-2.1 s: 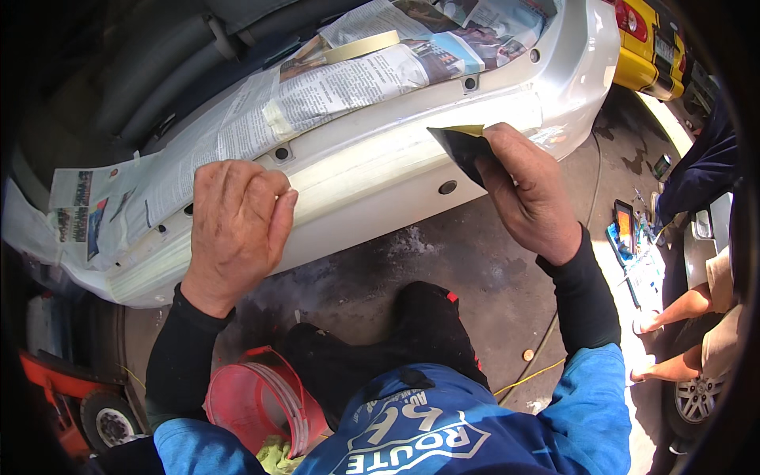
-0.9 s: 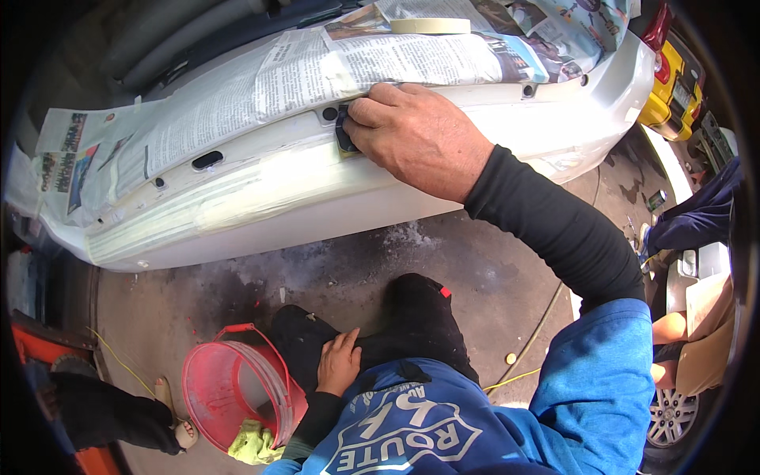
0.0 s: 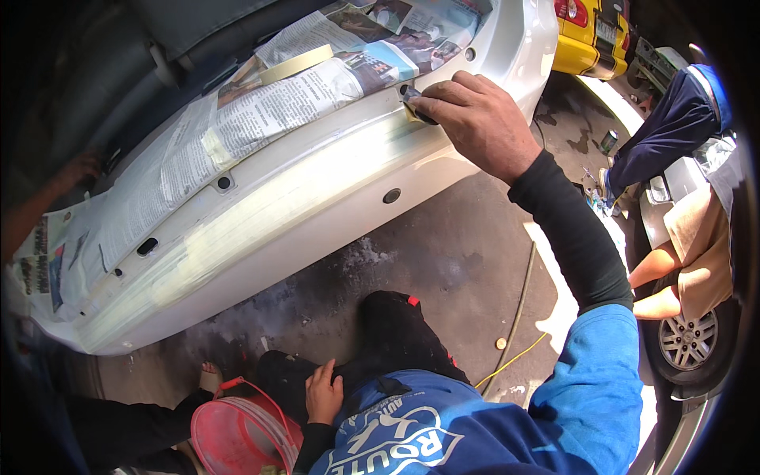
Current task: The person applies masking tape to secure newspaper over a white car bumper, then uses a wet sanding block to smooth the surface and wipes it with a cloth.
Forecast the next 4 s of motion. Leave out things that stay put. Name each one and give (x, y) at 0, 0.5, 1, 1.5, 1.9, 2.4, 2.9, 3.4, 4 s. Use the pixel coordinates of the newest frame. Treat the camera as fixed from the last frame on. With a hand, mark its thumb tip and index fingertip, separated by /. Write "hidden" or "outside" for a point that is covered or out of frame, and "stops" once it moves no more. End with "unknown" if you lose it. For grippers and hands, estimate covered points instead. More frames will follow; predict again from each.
black and yellow sandpaper: (414, 104) (432, 101) (461, 70) (470, 80) (472, 73) (454, 76) (471, 62) (482, 68) (471, 65)
right hand: (441, 117)/(422, 100) (458, 107)/(436, 86) (472, 79)/(458, 64) (483, 81)/(469, 71) (483, 80)/(470, 63) (473, 85)/(456, 61) (483, 78)/(473, 54) (484, 85)/(468, 61) (475, 80)/(463, 55)

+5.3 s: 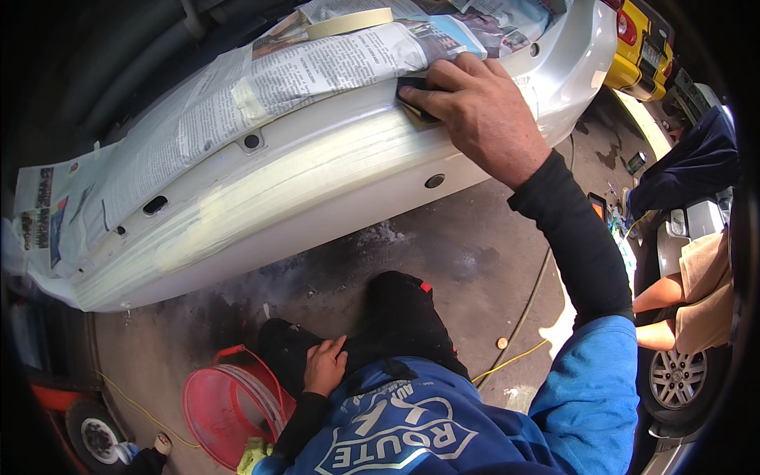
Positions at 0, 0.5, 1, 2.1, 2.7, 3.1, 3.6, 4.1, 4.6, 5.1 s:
black and yellow sandpaper: (414, 99) (411, 96) (305, 128) (168, 216) (151, 211) (128, 238) (99, 259) (298, 330) (238, 385) (223, 421)
left hand: (345, 356)/(344, 338) (346, 356)/(344, 338) (347, 352)/(347, 335) (351, 352)/(349, 334) (346, 347)/(344, 327) (342, 345)/(338, 325) (342, 344)/(337, 325) (335, 350)/(330, 338) (232, 408)/(228, 404) (220, 437)/(215, 434)
right hand: (446, 103)/(420, 86) (407, 118)/(414, 82) (338, 102)/(319, 95) (167, 194)/(161, 194) (148, 191)/(141, 193) (127, 224)/(126, 221) (103, 244)/(102, 238) (291, 344)/(297, 327) (303, 370)/(285, 341) (297, 359)/(287, 352)

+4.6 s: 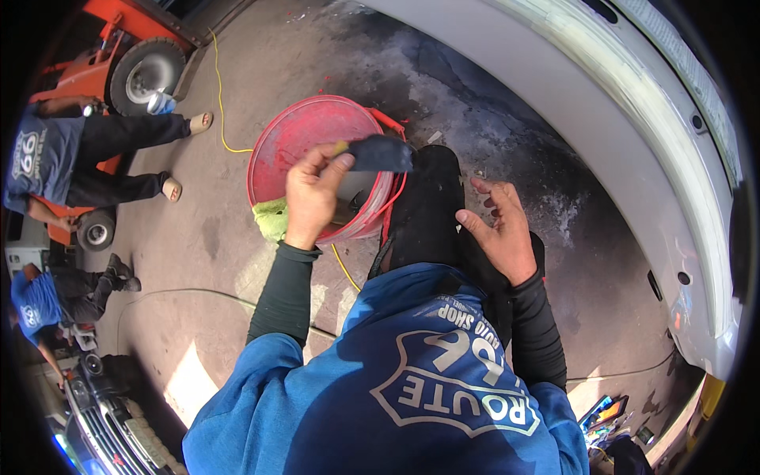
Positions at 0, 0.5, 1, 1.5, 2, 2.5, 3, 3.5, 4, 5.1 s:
black and yellow sandpaper: (376, 154) (310, 158) hidden hidden hidden (355, 200) stops
green cloth: (271, 218) (271, 218) (288, 225) (258, 226) (447, 176) (510, 212) (535, 206) (540, 229) (617, 282) outside
left hand: (350, 164)/(352, 156) (286, 167)/(284, 160) (284, 217)/(270, 219) (258, 196)/(250, 192) (374, 152)/(368, 130) (484, 200)/(495, 175) (514, 206)/(531, 174) outside (533, 146)/(539, 136) (499, 211)/(490, 211)
right hand: (459, 220)/(475, 185) (442, 201)/(440, 187) (417, 212)/(409, 199) (394, 196)/(387, 177) (472, 200)/(475, 174) (512, 221)/(531, 167) (525, 225)/(549, 186) (544, 243)/(552, 221) (681, 300)/(669, 258) outside

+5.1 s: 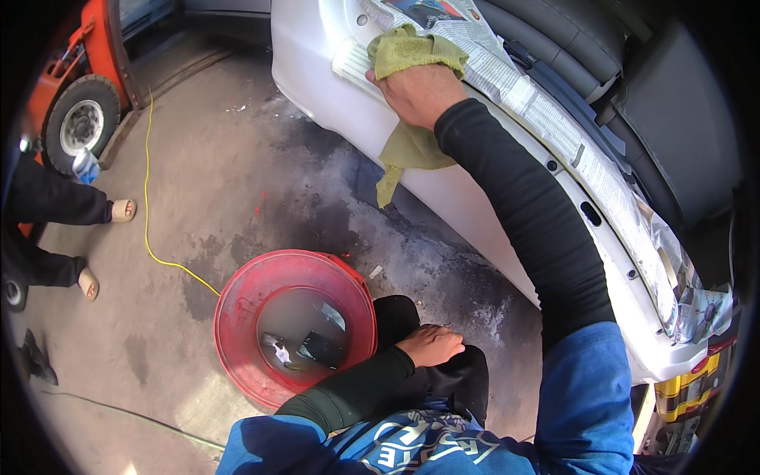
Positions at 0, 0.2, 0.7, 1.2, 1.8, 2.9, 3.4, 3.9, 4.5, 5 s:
green cloth: (413, 77) (399, 81) (338, 142) (373, 77) (408, 107) hidden (627, 324) (639, 346) (647, 359) (553, 381)
left hand: (461, 348)/(449, 347) (461, 347)/(449, 347) (462, 338)/(457, 334) (464, 335)/(460, 333) (459, 335)/(455, 332) (387, 334)/(364, 306) (353, 332)/(344, 309) (340, 326)/(334, 306) (315, 157)/(307, 118) (290, 73)/(303, 53)
right hand: (369, 77)/(388, 76) (354, 58)/(370, 60) (307, 167)/(281, 131) (343, 98)/(342, 68) (400, 111)/(403, 99) unknown

